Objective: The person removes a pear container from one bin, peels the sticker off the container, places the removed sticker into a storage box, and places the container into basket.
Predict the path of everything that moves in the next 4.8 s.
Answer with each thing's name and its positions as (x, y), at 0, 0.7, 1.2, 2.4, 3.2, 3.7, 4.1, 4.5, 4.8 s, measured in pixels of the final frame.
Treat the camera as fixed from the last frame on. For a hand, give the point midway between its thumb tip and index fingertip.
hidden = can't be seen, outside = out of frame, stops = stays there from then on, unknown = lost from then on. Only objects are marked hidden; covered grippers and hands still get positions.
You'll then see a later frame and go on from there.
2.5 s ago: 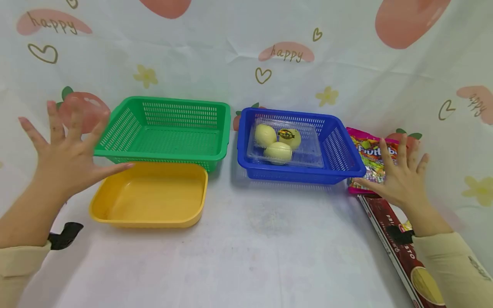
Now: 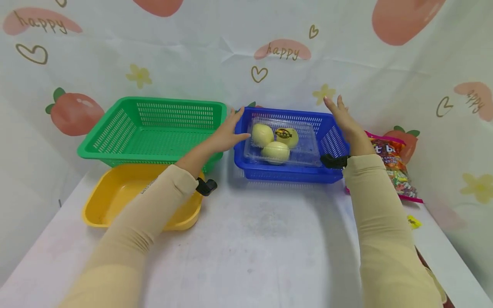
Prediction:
clear plastic container of pears: (282, 141) (282, 141) (282, 141) (287, 140) (294, 131) (297, 130) stops
black and gold sticker: (284, 133) (284, 133) (284, 133) (286, 131) (294, 120) (298, 116) stops
left hand: (244, 119) (240, 134) stops
right hand: (333, 94) (314, 122) (308, 134) (308, 135) (320, 125) (326, 124) (329, 124) stops

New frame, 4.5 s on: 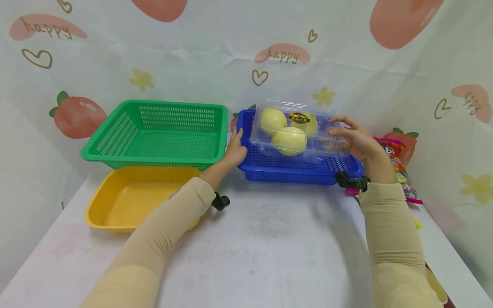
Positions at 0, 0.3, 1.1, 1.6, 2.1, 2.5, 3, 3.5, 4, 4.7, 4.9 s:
clear plastic container of pears: (297, 131) (299, 131) (298, 140) (296, 149) (286, 163) (280, 181) (276, 200) (274, 211) (272, 213) stops
black and gold sticker: (300, 118) (301, 118) (302, 128) (300, 136) (287, 151) (280, 168) (276, 186) (274, 198) (271, 200) stops
left hand: (239, 137) (239, 137) (251, 113) (250, 124) (237, 139) (228, 156) (224, 176) (223, 189) (223, 193) stops
right hand: (329, 126) (331, 127) (335, 139) (337, 141) (328, 154) (321, 173) (317, 190) (311, 202) (307, 204) (304, 206) (303, 206)

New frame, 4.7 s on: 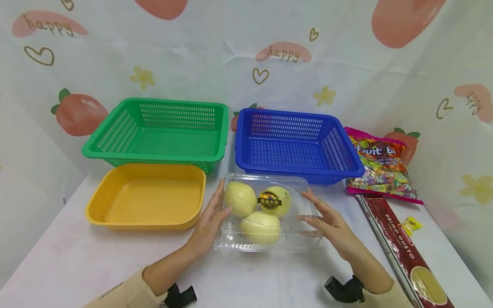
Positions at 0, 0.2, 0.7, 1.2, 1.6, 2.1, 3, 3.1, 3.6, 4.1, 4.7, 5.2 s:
right hand: (303, 205) (302, 205) (299, 208) (296, 209) (296, 209) (299, 205) (298, 189) (295, 186) (275, 179) (257, 191) (258, 197) (258, 198)

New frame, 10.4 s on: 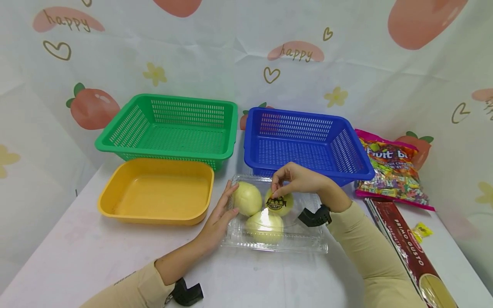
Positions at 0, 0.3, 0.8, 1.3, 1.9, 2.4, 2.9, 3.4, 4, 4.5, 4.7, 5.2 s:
right hand: (272, 197) (273, 197) (273, 197) (275, 197) (276, 197) (278, 197) (279, 197) (281, 196) (282, 196) stops

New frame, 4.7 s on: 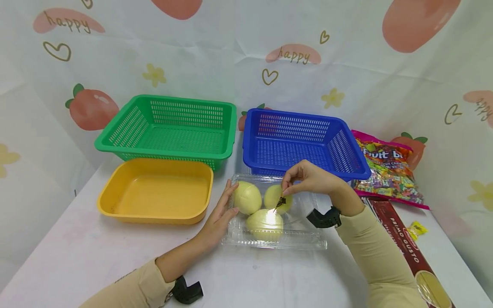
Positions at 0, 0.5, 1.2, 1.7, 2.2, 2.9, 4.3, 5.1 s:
black and gold sticker: (281, 202) (281, 202) (282, 201) (289, 189) (285, 187) (277, 184) (202, 163) (173, 165)
right hand: (282, 195) (283, 194) (284, 193) (289, 181) (285, 181) (275, 178) (198, 156) (169, 159)

